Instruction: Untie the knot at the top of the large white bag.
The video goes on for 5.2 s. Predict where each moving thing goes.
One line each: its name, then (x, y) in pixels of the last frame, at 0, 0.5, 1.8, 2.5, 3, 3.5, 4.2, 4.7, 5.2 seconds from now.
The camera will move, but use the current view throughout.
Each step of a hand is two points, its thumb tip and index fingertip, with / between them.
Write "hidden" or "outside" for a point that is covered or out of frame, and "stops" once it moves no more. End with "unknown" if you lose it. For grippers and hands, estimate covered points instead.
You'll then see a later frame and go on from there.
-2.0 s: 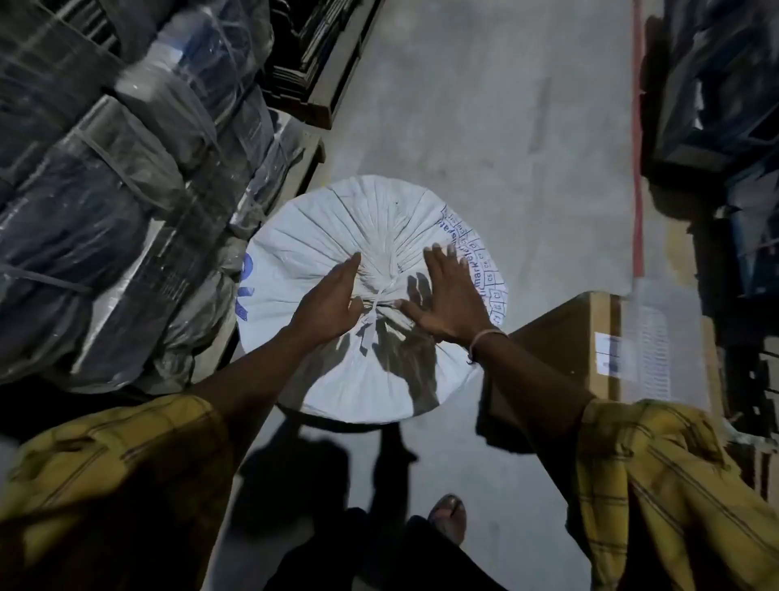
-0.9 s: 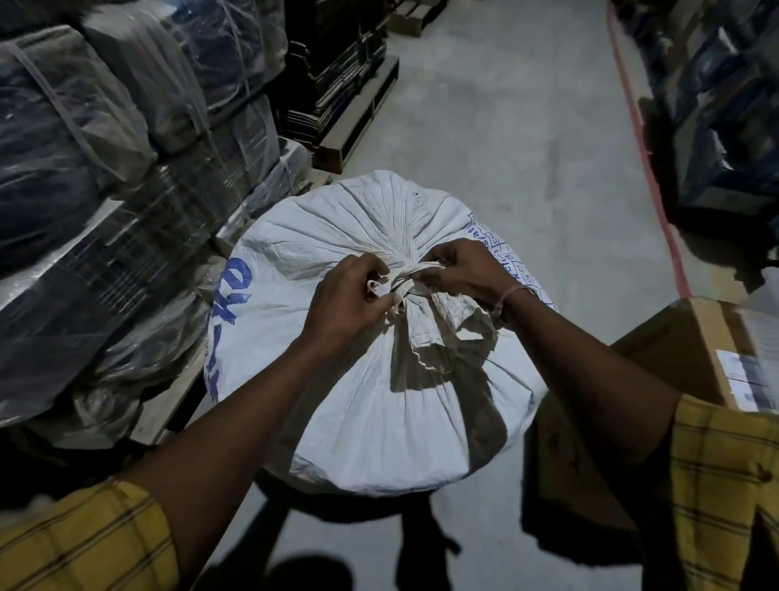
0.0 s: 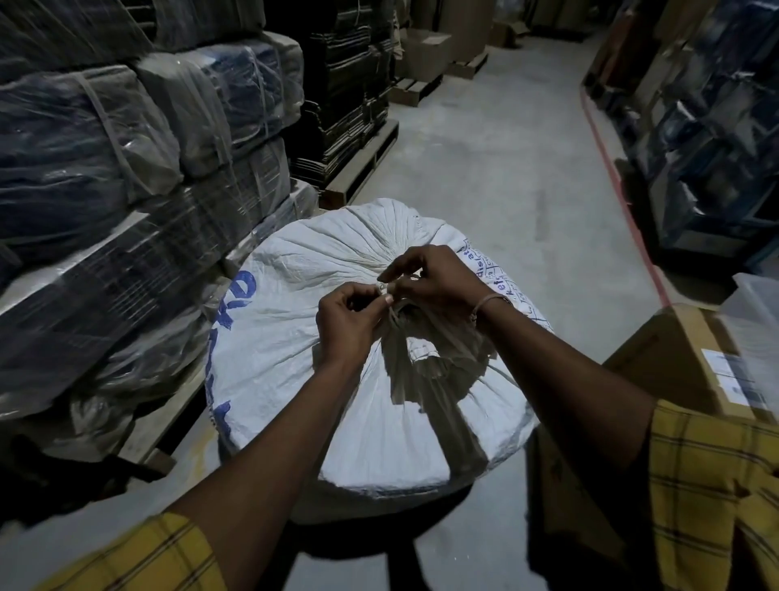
large white woven sack: (371, 356) (363, 359) (370, 358) (370, 360) (373, 361) (385, 365) (398, 359) (386, 365) (384, 364)
short white rope: (386, 291) (380, 286) (386, 295) (389, 302) (391, 305) (450, 313) (493, 297) (546, 315) (540, 292)
left hand: (391, 301)/(381, 300) (387, 295)/(379, 295) (390, 279)/(382, 290) (386, 267)/(377, 283) (391, 285)/(383, 275) (432, 320)/(427, 260) (483, 289)/(468, 244) (452, 287)/(454, 291) (432, 308)/(451, 307)
right hand: (393, 289)/(387, 280) (390, 284)/(384, 281) (395, 301)/(398, 303) (410, 327)/(411, 324) (445, 346)/(432, 341) (462, 323)/(449, 311) (478, 297)/(474, 289) (508, 315)/(508, 310) (523, 303)/(525, 292)

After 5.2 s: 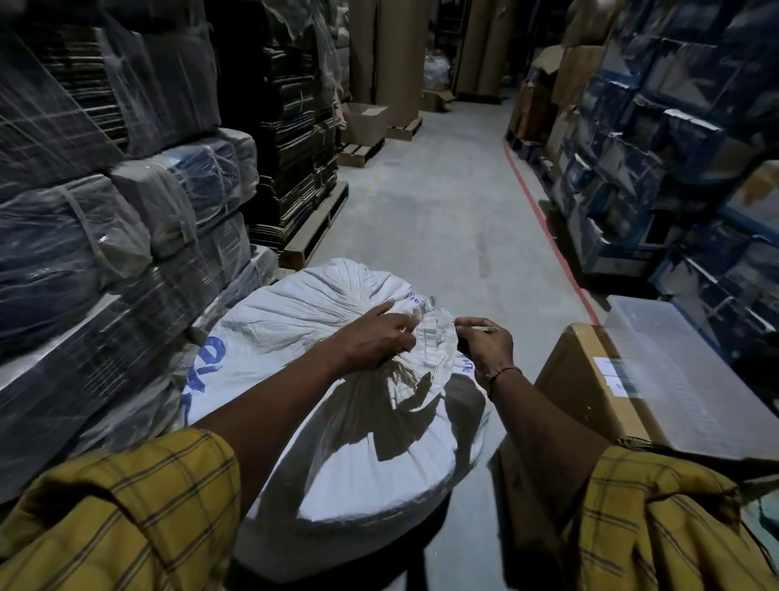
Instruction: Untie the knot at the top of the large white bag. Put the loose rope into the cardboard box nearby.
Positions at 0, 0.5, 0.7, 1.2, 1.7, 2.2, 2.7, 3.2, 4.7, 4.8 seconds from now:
large white woven sack: (343, 402) (343, 404) (342, 405) (360, 381) stops
short white rope: (463, 327) (434, 301) (429, 289) (452, 271) (543, 290) (649, 284) (654, 301) (619, 339) (616, 296) (618, 292)
clear plastic box with hinged lid: (682, 375) (682, 375) (682, 375) (682, 375) (682, 375) (682, 375) (682, 375) (671, 375) (703, 378) (705, 378)
left hand: (381, 350)/(396, 347) (382, 375)/(409, 359) (395, 369)/(399, 341) (411, 282)/(421, 263) (541, 295)/(538, 283) (625, 289)/(625, 319) (670, 301)/(659, 305) (624, 343)/(637, 350) (626, 317)/(632, 331) (629, 309)/(641, 319)
right hand: (454, 337)/(455, 328) (453, 309)/(450, 302) (459, 298)/(454, 289) (493, 277)/(483, 267) (542, 300)/(534, 291) (676, 285)/(686, 286) (676, 334)/(676, 320) (640, 384)/(692, 350) (740, 335)/(721, 342) (739, 332)/(713, 339)

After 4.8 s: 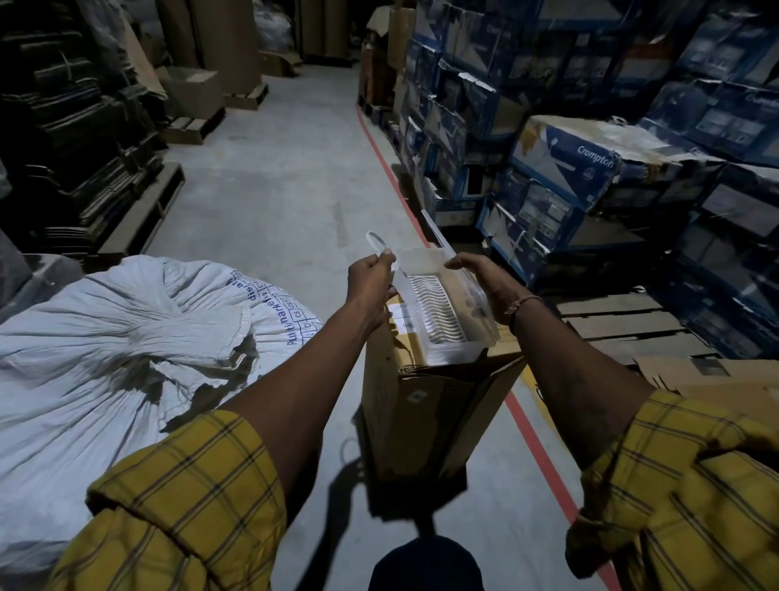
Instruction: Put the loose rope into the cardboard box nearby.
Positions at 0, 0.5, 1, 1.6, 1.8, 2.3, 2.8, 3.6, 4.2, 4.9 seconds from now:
short white rope: (379, 245) (426, 268) hidden hidden hidden hidden hidden hidden hidden hidden
left hand: (390, 259)/(399, 266) (436, 275)/(434, 281) (414, 291)/(412, 281) (405, 294)/(407, 293) (410, 293)/(412, 294) (409, 298)/(412, 294) (410, 303)/(410, 296) (417, 300)/(417, 297) (415, 300)/(415, 297) (417, 304)/(405, 287)
right hand: (444, 263)/(443, 272) (446, 267)/(439, 277) (417, 281)/(442, 270) (407, 302)/(442, 275) (404, 308)/(441, 275) (406, 304)/(443, 275) (404, 310)/(442, 275) (406, 312)/(429, 272) (407, 318)/(421, 280) (428, 366)/(426, 287)

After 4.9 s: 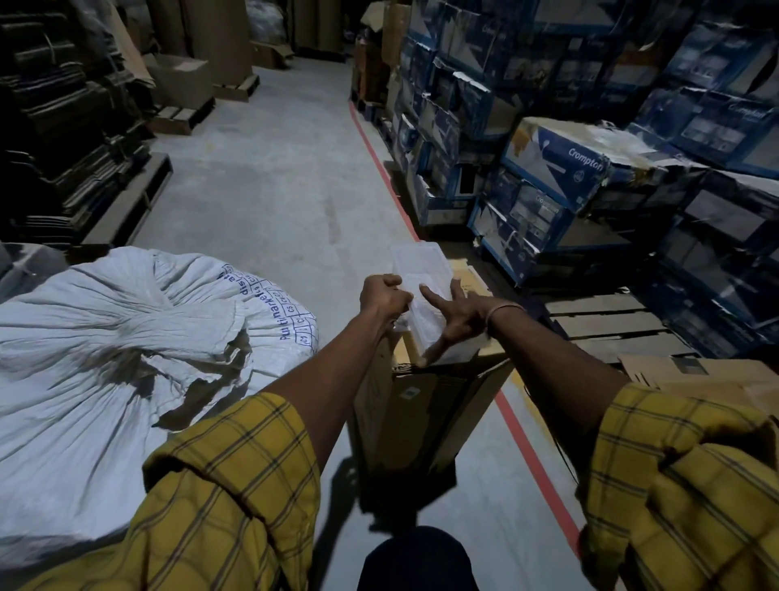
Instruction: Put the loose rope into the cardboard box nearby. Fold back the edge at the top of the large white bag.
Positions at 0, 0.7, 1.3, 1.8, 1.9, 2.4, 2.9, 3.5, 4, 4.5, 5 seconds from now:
large white woven sack: (136, 375) (136, 375) (136, 375) (145, 408) (146, 408) (152, 404) (152, 409) (141, 413) (155, 403) stops
left hand: (412, 301)/(399, 284) (412, 299)/(408, 293) (319, 319)/(309, 282) (173, 358)/(170, 329) (179, 356)/(173, 330) (136, 322)/(155, 300) (68, 297)/(84, 300) (57, 318)/(40, 310) (31, 262)/(52, 286) (10, 241)/(50, 275) (5, 261)/(25, 248)
right hand: (422, 361)/(421, 284) (428, 378)/(426, 290) (331, 328)/(362, 267) (263, 349)/(230, 304) (248, 343)/(224, 306) (200, 308)/(203, 313) (146, 324)/(140, 315) (119, 317)/(118, 286) (118, 272)/(127, 284) (129, 271)/(121, 268) (154, 259)/(120, 252)

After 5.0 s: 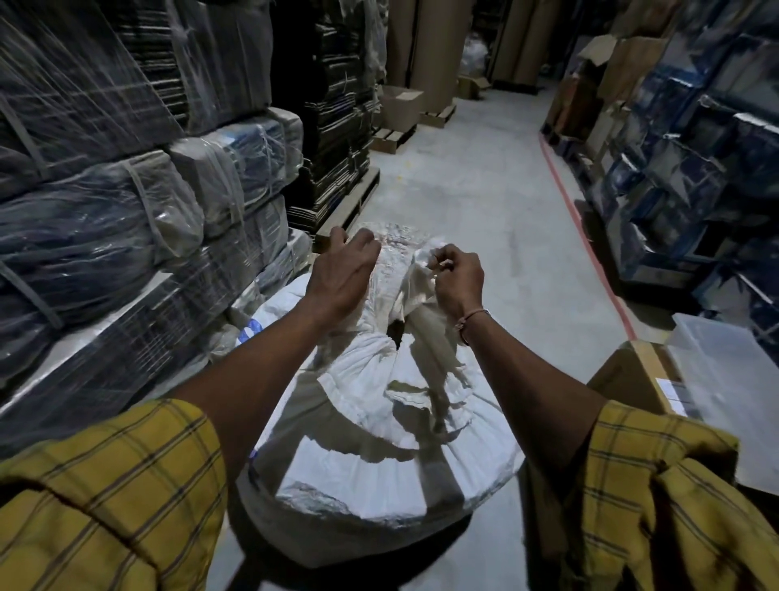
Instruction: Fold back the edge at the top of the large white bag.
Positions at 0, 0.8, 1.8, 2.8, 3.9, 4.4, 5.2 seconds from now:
left hand: (359, 257)/(370, 248) (366, 316)/(366, 250) (349, 286)/(356, 276) (368, 276)/(377, 273) (365, 294)/(358, 272) (391, 298)/(381, 261) (343, 252)/(329, 254)
right hand: (449, 277)/(430, 266) (445, 273)/(425, 246) (448, 280)/(442, 282) (413, 258)/(407, 288) (418, 282)/(413, 279) (423, 269)/(427, 272) (410, 295)/(430, 289)

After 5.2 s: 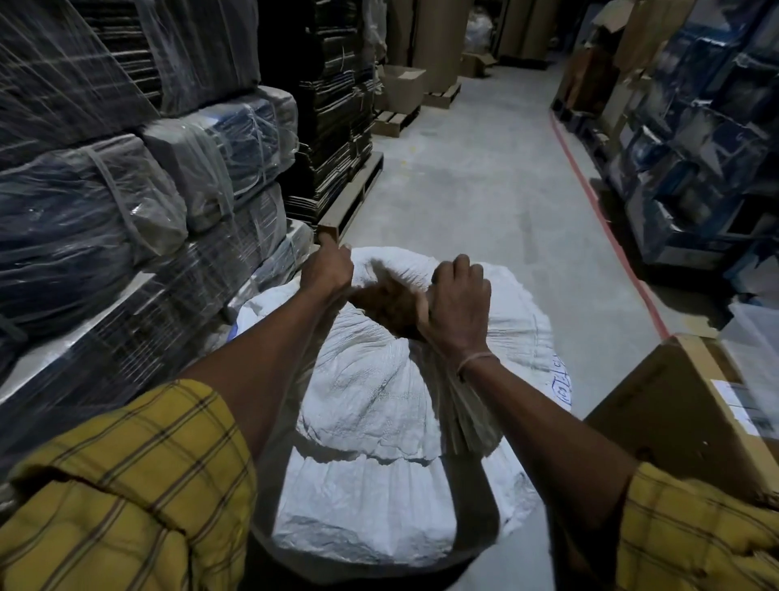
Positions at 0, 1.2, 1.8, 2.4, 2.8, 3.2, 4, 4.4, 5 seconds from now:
left hand: (342, 245)/(328, 247) (362, 275)/(353, 266) (357, 352)/(382, 318) (328, 327)/(337, 315) (325, 380)/(317, 365) (333, 352)/(345, 292) (297, 338)/(326, 278) (326, 335)/(332, 297) (318, 328)/(334, 281)
right hand: (421, 291)/(443, 283) (456, 284)/(468, 295) (452, 354)/(436, 329) (476, 341)/(477, 339) (483, 394)/(490, 379) (465, 335)/(473, 306) (502, 380)/(498, 288) (476, 337)/(474, 294) (500, 333)/(484, 282)

